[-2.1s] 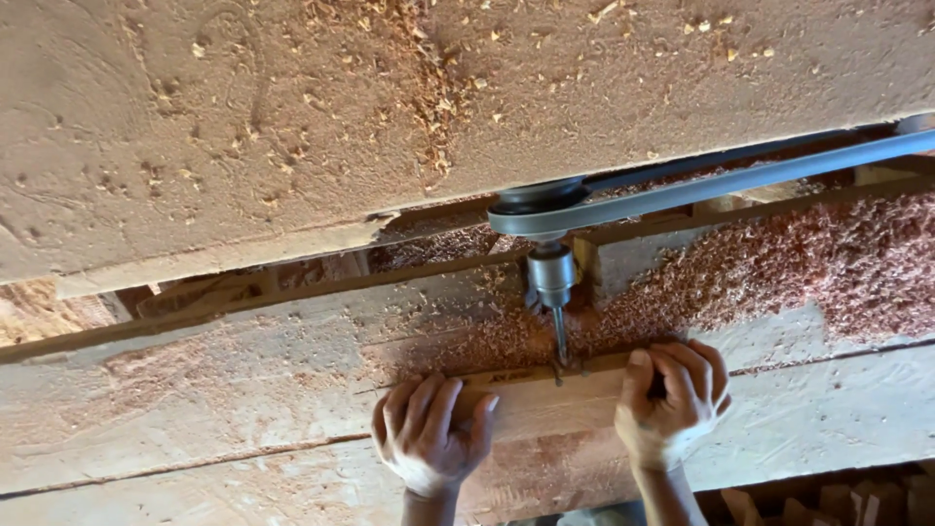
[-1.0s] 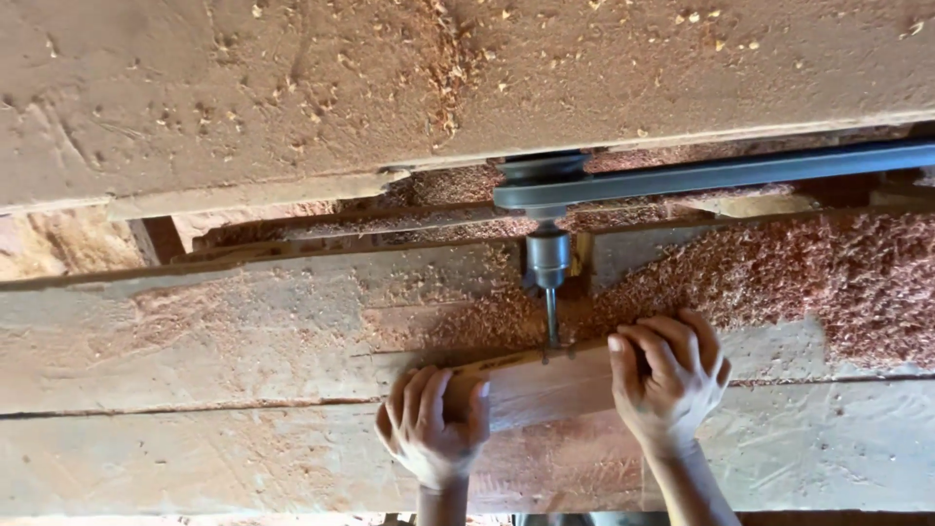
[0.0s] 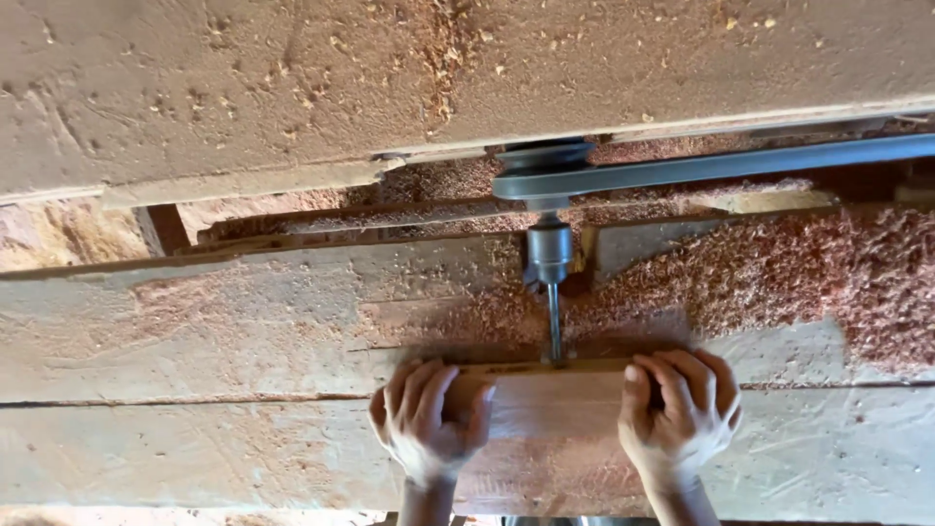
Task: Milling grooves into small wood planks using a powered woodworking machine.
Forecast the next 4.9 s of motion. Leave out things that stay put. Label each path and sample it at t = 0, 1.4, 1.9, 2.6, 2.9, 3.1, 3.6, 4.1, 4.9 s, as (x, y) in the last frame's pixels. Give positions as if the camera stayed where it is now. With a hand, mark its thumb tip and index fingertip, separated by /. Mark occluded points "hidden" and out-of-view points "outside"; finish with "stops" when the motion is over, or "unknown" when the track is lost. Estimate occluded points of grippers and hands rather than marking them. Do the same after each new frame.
small wooden plank: (552, 402) (549, 392) (551, 392) (556, 392) (558, 389) (558, 389) (541, 385) (544, 408) (535, 392)
left hand: (485, 384)/(456, 372) (486, 368)/(452, 358) (488, 369)/(456, 357) (491, 369)/(462, 357) (488, 367)/(461, 356) (488, 366)/(461, 356) (474, 362)/(447, 354) (481, 391)/(450, 379) (473, 371)/(443, 358)
right hand: (638, 363)/(641, 368) (641, 358)/(646, 364) (639, 364)/(646, 371) (643, 362)/(646, 374) (640, 357)/(648, 369) (640, 357)/(647, 369) (643, 335)/(643, 351) (641, 365)/(638, 378) (618, 362)/(627, 373)

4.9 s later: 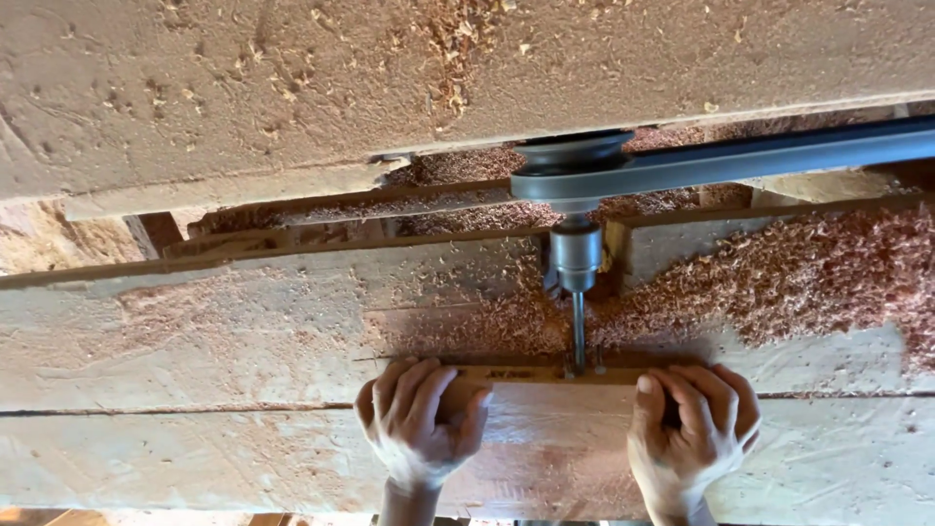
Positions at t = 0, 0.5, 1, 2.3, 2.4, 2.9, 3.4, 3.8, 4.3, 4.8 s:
small wooden plank: (555, 408) (541, 406) (536, 401) (551, 391) (551, 393) (560, 403) (568, 395) (566, 398) (559, 393) (560, 428)
left hand: (487, 386)/(454, 372) (482, 379)/(452, 372) (477, 377)/(447, 367) (482, 365)/(451, 357) (479, 373)/(450, 367) (482, 395)/(451, 392) (497, 367)/(467, 365) (495, 371)/(458, 361) (482, 357)/(454, 355) (483, 408)/(451, 392)
right hand: (646, 373)/(654, 384) (656, 367)/(653, 376) (656, 367)/(654, 374) (660, 348)/(660, 358) (663, 341)/(661, 350) (648, 330)/(648, 336) (668, 359)/(674, 352) (654, 373)/(680, 358) (644, 369)/(666, 355) (656, 412)/(672, 389)

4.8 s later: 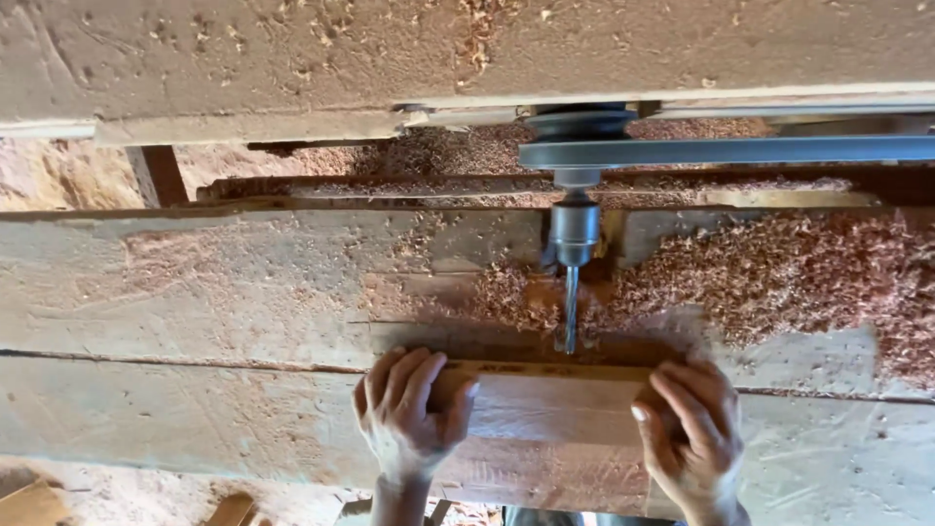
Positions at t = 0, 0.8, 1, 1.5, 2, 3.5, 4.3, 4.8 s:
small wooden plank: (544, 405) (530, 386) (528, 387) (520, 380) (518, 370) (538, 383) (536, 380) (533, 377)
left hand: (471, 377)/(441, 360) (454, 351)/(426, 342) (453, 351)/(424, 342) (449, 343)/(422, 342) (447, 337)/(417, 330) (461, 336)/(437, 333) stops
right hand: (637, 401)/(655, 378) (627, 372)/(634, 367) (631, 374)/(640, 370) (636, 362)/(635, 373) (639, 355)/(639, 363) (620, 376)/(639, 370) stops

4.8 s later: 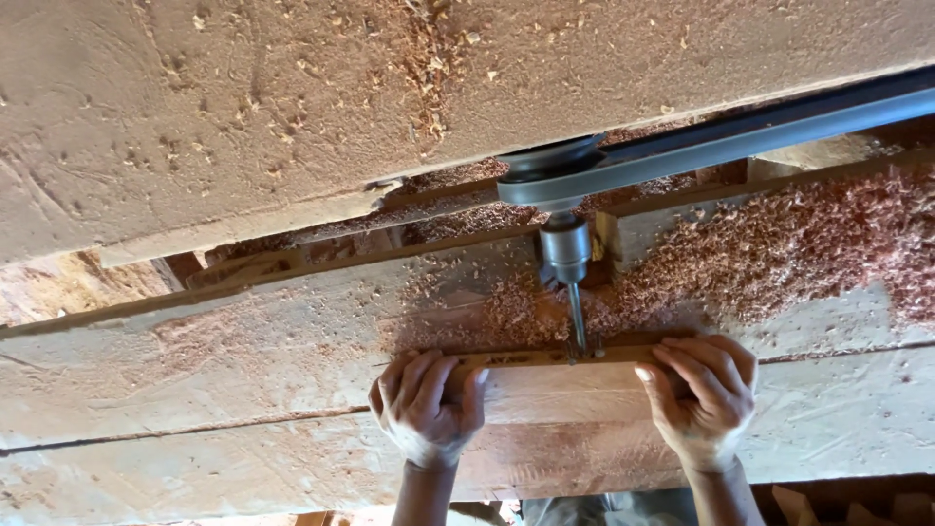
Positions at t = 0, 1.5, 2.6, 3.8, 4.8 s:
right hand: (640, 363)/(658, 354) (637, 338)/(653, 329) (655, 330)/(665, 330) (669, 343)/(677, 345) (652, 350)/(669, 344)

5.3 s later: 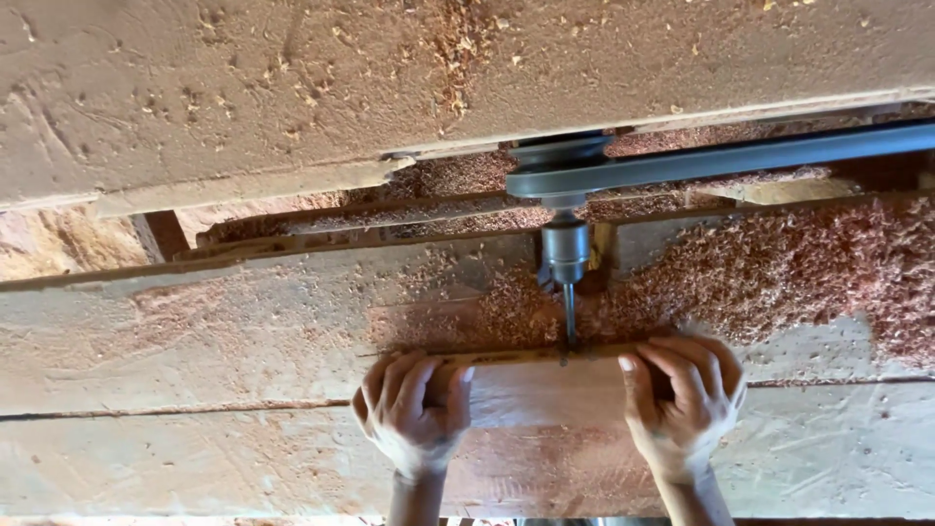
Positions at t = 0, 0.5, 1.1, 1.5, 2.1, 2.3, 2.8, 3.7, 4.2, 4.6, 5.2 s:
small wooden plank: (546, 390) (554, 381) (552, 380) (548, 383) (550, 381) (550, 381) (538, 382) (573, 382) (537, 382) (569, 421) (538, 422)
left hand: (465, 363)/(442, 365) (476, 355)/(451, 356) (469, 354)/(443, 353) (466, 356)/(439, 355) (466, 353)/(442, 352) (468, 348)/(447, 352) (456, 363)/(432, 359) (482, 342)/(466, 350) (443, 350)/(433, 357) (477, 426)/(463, 403) (506, 449)/(441, 390)
right hand: (628, 349)/(642, 351) (640, 344)/(656, 347) (640, 343)/(649, 345) (632, 344)/(642, 350) (636, 343)/(642, 352) (641, 339)/(647, 346) (627, 335)/(636, 341) (649, 366)/(671, 343) (625, 354)/(638, 347) (635, 400)/(669, 377) (610, 403)/(631, 386)

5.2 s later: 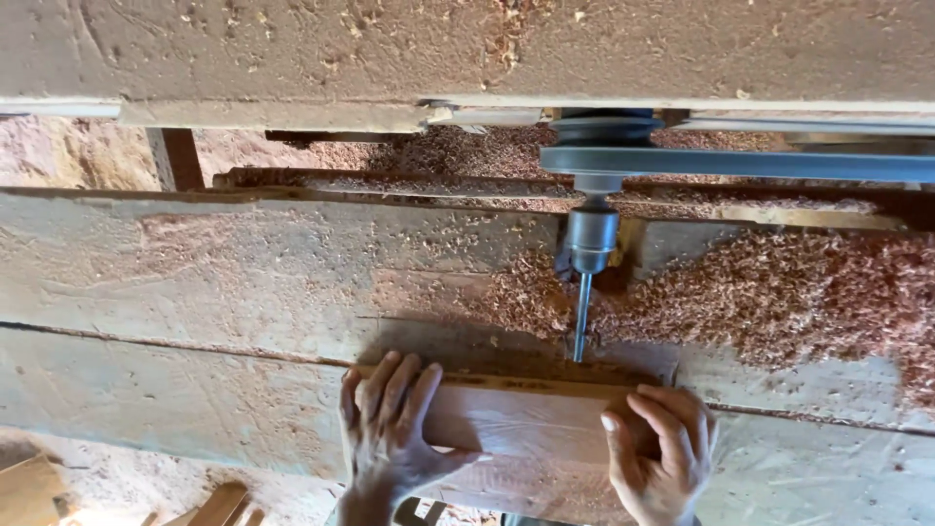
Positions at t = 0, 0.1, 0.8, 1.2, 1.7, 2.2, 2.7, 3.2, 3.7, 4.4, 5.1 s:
small wooden plank: (529, 419) (520, 408) (518, 390) (511, 386) (509, 385) (513, 381) (512, 369) (515, 388) (506, 385) (501, 378) (499, 370)
left hand: (490, 442)/(435, 370) (483, 429)/(430, 359) (484, 411)/(431, 336) (480, 411)/(431, 334) (479, 411)/(429, 338) (483, 406)/(428, 332) (482, 397)/(426, 322) (483, 407)/(428, 337) (465, 394)/(427, 327) (459, 380)/(424, 320) (463, 393)/(424, 325)
right hand: (607, 413)/(632, 399) (608, 408)/(627, 398) (615, 374)/(631, 376) (617, 370)/(629, 373) (615, 366)/(627, 373) (620, 353)/(627, 364) (638, 343)/(639, 347) (621, 373)/(632, 371) (610, 381)/(628, 379) (615, 371)/(624, 375) (633, 360)/(640, 360)

